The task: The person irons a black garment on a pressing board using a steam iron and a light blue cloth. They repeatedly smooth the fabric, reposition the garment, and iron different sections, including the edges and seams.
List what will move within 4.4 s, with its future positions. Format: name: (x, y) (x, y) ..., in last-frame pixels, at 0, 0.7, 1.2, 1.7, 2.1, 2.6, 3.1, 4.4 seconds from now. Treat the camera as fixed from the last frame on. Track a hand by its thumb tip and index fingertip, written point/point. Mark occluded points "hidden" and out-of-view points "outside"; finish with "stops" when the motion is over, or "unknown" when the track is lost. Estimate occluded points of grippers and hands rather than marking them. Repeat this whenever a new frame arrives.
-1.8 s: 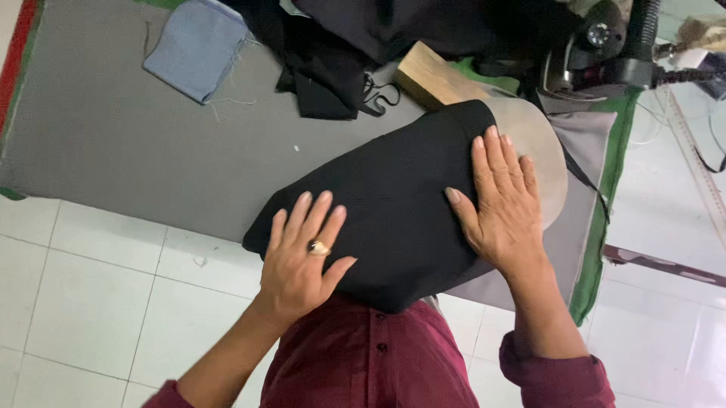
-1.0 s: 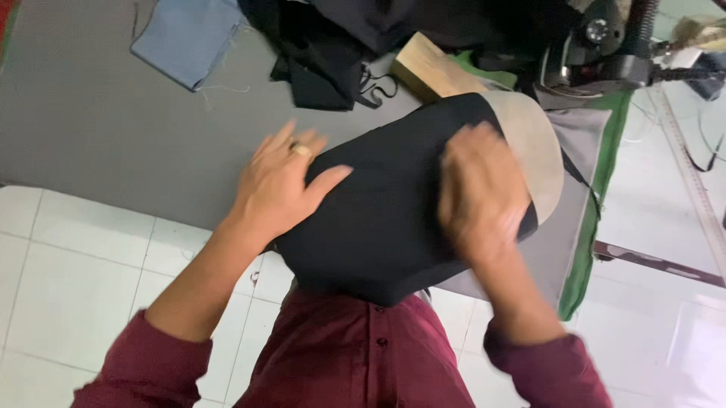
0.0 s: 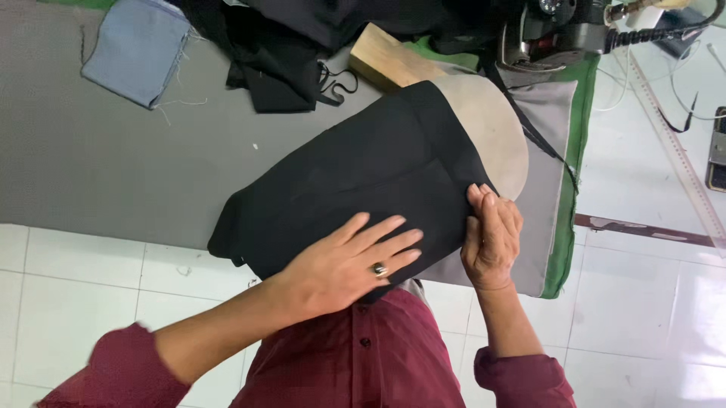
black garment: (357, 187) (364, 204) (371, 199) (377, 245) stops
light blue cloth: (135, 52) (135, 52) (135, 52) (121, 38) (230, 255) (299, 300) (314, 201) (356, 179)
left hand: (392, 281)/(422, 255) (381, 229)/(372, 175) (234, 225)/(241, 203) (62, 69)/(62, 60) (206, 152)/(221, 172) (204, 304)/(228, 264) (189, 233)/(185, 241) (368, 244)/(363, 193)
right hand: (471, 221)/(487, 198) (386, 165)/(398, 101) (393, 152)/(405, 96) (393, 153)/(407, 98) (317, 222)/(323, 84) (415, 327)/(405, 312) (427, 118)/(467, 108) outside

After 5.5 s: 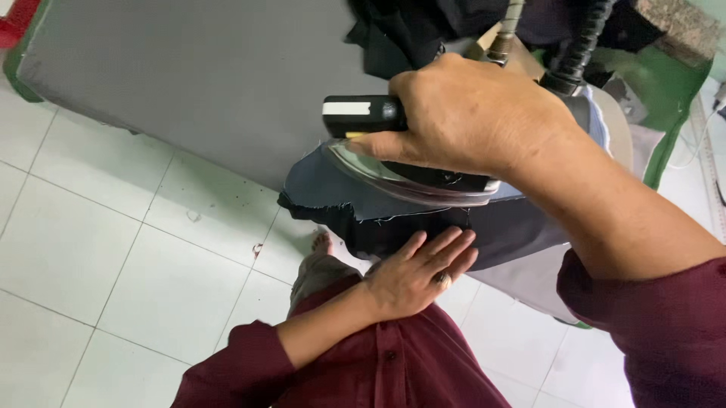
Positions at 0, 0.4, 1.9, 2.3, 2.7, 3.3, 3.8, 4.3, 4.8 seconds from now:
steam iron: (425, 159) (408, 189) (619, 157) (564, 153) (555, 172) (526, 153) (384, 149) (357, 181) (460, 208)
left hand: (452, 281)/(477, 256) (437, 271)/(468, 257) (444, 197)/(418, 122) (554, 269)/(586, 246) (534, 264)/(564, 248) (456, 266)/(450, 222) (447, 278)/(483, 265) (452, 280)/(466, 264) (268, 231)/(263, 259)
right hand: (349, 150)/(421, 128) (302, 214)/(371, 177) (586, 115)/(641, 128) (492, 173)/(547, 126) (515, 179)/(536, 158) (448, 135)/(522, 129) (328, 138)/(364, 126) (323, 183)/(329, 178) (390, 284)/(442, 210)

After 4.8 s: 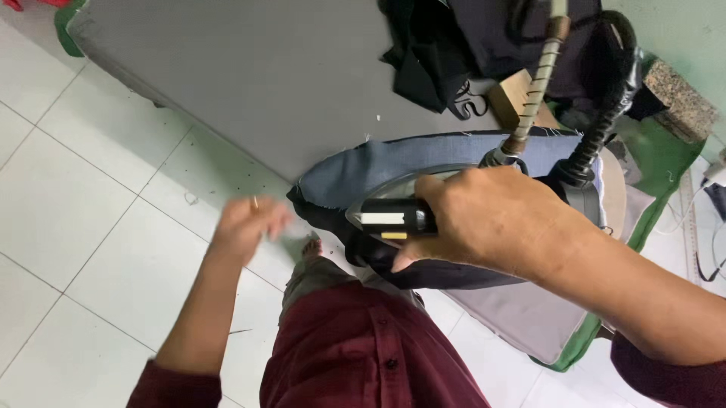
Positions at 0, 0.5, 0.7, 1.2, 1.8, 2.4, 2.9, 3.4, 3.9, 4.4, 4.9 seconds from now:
light blue cloth: (420, 159) (401, 196) (403, 193) (412, 169) (502, 106) (414, 186) (425, 201) stops
steam iron: (471, 215) (419, 145) (435, 128) (473, 155) (543, 182) (489, 156) (402, 152) (361, 143) (435, 189) (522, 207) (536, 201)
left hand: (282, 212)/(272, 238) (313, 159)/(305, 183) (319, 177)/(312, 172) (351, 89)/(334, 77) (452, 12)/(423, 6) (308, 126)/(279, 95) (444, 292)/(473, 273) (440, 271)/(473, 262) (422, 284)/(454, 273) (366, 221)/(372, 194) (412, 213)/(387, 152)
right hand: (396, 273)/(454, 215) (335, 104)/(395, 99) (362, 96)/(416, 73) (405, 113)/(459, 102) (510, 115)/(536, 129) (414, 133)/(483, 136) (314, 161)/(393, 135) (313, 143)/(334, 126) (392, 189)/(412, 176) (461, 238)/(503, 222) (517, 177)/(543, 174)

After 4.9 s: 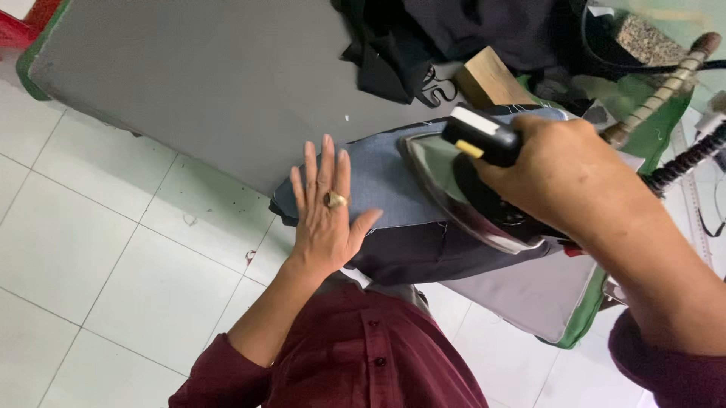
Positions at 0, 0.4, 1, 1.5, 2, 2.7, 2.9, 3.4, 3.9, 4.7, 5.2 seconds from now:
light blue cloth: (397, 185) (397, 185) (397, 185) (397, 185) (451, 181) (451, 179) (446, 181) (537, 84) (455, 139) (359, 203) (531, 152)
steam iron: (499, 190) (485, 190) (406, 187) (479, 184) (596, 174) (595, 176) (594, 172) (596, 179) (590, 175) (412, 161) (384, 195)
left hand: (379, 218)/(343, 161) (389, 220)/(361, 161) (272, 212)/(274, 211) (280, 185)/(270, 167) (319, 160)/(323, 155) (298, 182)/(293, 178) (280, 187)/(276, 186) outside unknown
right hand: (476, 169)/(505, 161) (433, 182)/(497, 179) (323, 202)/(383, 169) (416, 160)/(473, 148) (562, 113)/(594, 126) (568, 115)/(606, 128) (565, 113)/(601, 130) (567, 113)/(616, 129) (568, 109)/(627, 150) (320, 141)/(406, 139) (334, 220)/(369, 203)

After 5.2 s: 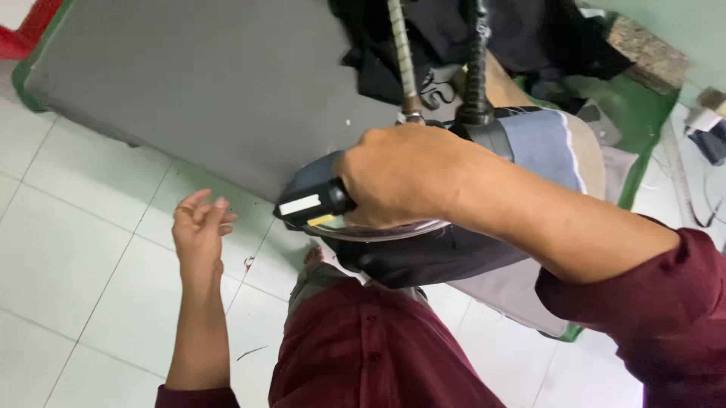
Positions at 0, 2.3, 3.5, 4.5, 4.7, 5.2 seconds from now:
light blue cloth: (533, 153) (235, 5) (312, 80) stops
steam iron: (391, 198) (642, 104) stops
wooden block: (499, 86) (499, 86) (511, 41) (314, 159) (375, 155) (493, 168)
left hand: (222, 206)/(206, 198) (238, 6)/outside (385, 213)/(343, 182) (276, 242)/(248, 210) (320, 224)/(285, 182) (408, 194)/(379, 140)
right hand: (342, 224)/(376, 206) (709, 43)/(691, 83) (521, 69)/(529, 18) (304, 197)/(312, 142) (348, 163)/(379, 123) (445, 173)/(504, 153)

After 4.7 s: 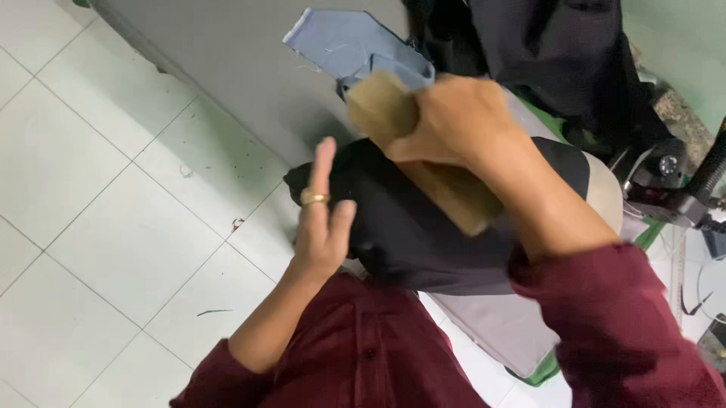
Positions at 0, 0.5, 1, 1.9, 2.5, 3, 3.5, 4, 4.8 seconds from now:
black garment: (425, 232) (425, 232) (425, 232) (425, 232) (454, 217) (449, 210) (333, 159) (413, 201) (469, 207)
wooden block: (422, 153) (517, 201) (621, 275) (618, 306) stops
left hand: (347, 204)/(324, 153) (438, 202)/(425, 140) (436, 198)/(432, 151) (366, 119)/(369, 110) (564, 159)/(537, 177) (471, 140)/(475, 142) unknown
right hand: (389, 154)/(429, 124) (478, 192)/(540, 191) (604, 262)/(631, 262) (616, 229)/(621, 227) (577, 214)/(589, 226) (603, 223)/(614, 237) (454, 298)/(464, 304) (487, 289)/(486, 293) (569, 292)/(573, 306)

